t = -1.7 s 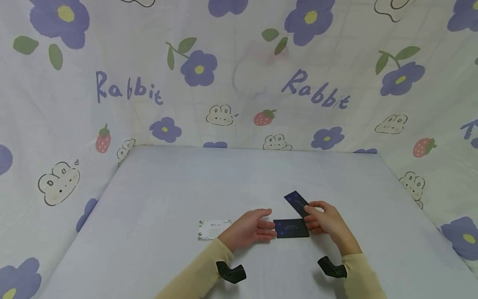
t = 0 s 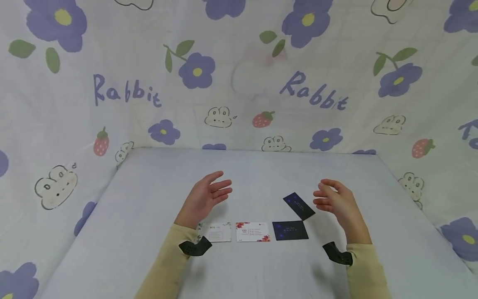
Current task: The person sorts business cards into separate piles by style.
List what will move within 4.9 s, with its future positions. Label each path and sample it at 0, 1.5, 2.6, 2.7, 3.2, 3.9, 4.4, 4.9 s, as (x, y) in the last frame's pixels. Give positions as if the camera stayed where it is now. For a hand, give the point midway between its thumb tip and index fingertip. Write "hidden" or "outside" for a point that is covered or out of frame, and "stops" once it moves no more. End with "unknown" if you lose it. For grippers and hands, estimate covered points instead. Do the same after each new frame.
dark blue business card: (299, 206) (299, 206) (296, 204) (295, 203) (286, 199) (283, 212) (285, 214) (286, 217)
left hand: (226, 171) (287, 181) (291, 178) (288, 177) (267, 177) (257, 190) (259, 192) (263, 196)
right hand: (316, 178) (324, 202) (322, 197) (322, 196) (311, 182) (300, 189) (301, 190) (302, 193)

